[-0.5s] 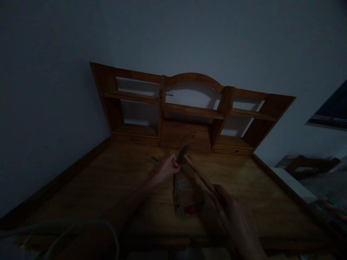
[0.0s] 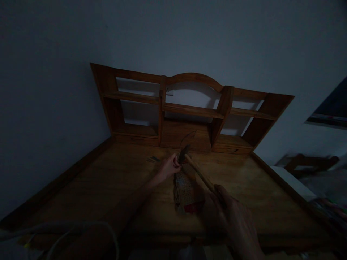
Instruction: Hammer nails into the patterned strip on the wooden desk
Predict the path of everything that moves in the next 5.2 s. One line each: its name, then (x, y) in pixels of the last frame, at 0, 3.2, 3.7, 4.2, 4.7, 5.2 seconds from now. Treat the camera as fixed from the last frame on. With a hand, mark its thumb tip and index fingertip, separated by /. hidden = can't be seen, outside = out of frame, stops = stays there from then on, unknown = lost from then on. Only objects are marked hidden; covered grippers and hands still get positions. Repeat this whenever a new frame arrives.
wooden-handled hammer: (200, 173) hidden (225, 176) (225, 176) (226, 176) (215, 177)
left hand: (181, 168)/(176, 163) (174, 155)/(174, 150) (180, 163)/(174, 150) (183, 167)/(178, 154) (183, 169)/(179, 155) (182, 170)/(180, 155)

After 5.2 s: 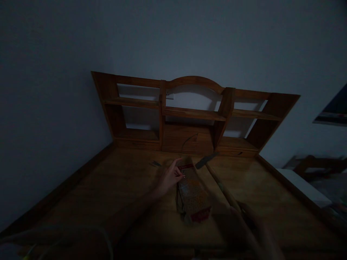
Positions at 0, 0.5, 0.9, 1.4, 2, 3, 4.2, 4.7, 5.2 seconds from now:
wooden-handled hammer: (219, 183) (202, 188) (205, 183) (210, 180) (209, 179) (210, 182) (208, 182) (206, 176) (206, 176)
small metal nail: (184, 176) (182, 178) (184, 177) (180, 173) (182, 171) (178, 170) hidden hidden hidden
left hand: (185, 176)/(182, 160) (183, 177)/(180, 160) (184, 177)/(180, 159) (181, 173)/(181, 160) (182, 172)/(183, 161) (181, 171)/(179, 172) (184, 196)/(181, 204) stops
right hand: (235, 214)/(234, 203) (234, 222)/(222, 201) (234, 222)/(225, 200) (231, 211)/(227, 197) (227, 205)/(225, 195) (225, 212)/(222, 208) (214, 209)/(212, 213) (212, 199)/(209, 205) (212, 198)/(210, 204)

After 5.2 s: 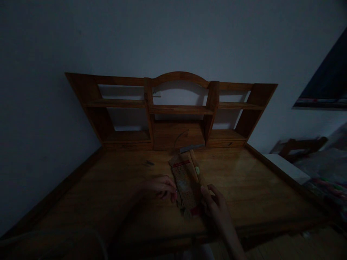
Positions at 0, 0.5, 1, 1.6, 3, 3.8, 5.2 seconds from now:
wooden-handled hammer: (197, 169) (194, 174) (204, 169) (211, 171) (204, 169) (205, 176) hidden
small metal nail: hidden hidden (175, 165) (182, 169) (180, 167) (180, 168) hidden
left hand: (177, 193)/(176, 200) (178, 192)/(177, 200) (175, 165)/(176, 167) (183, 170)/(185, 169) (181, 167)/(182, 167) (180, 168)/(182, 167) (159, 178)/(159, 178)
right hand: (204, 188)/(202, 194) (200, 194)/(199, 200) (211, 192)/(210, 192) (226, 198)/(225, 191) (219, 192)/(220, 186) (218, 196)/(217, 191) unknown

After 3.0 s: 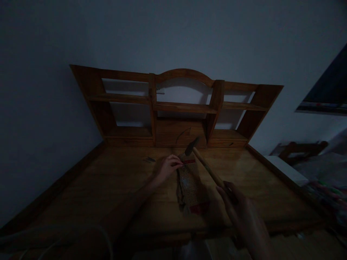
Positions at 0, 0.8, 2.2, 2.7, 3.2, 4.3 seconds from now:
wooden-handled hammer: (207, 167) (207, 174) hidden hidden (242, 196) (212, 179)
small metal nail: (182, 165) (182, 165) hidden (182, 167) (185, 171) (185, 174)
left hand: (183, 165)/(184, 164) (182, 166)/(184, 164) (161, 174)/(161, 174) (184, 168)/(184, 167) (185, 171)/(182, 159) (186, 174)/(183, 161)

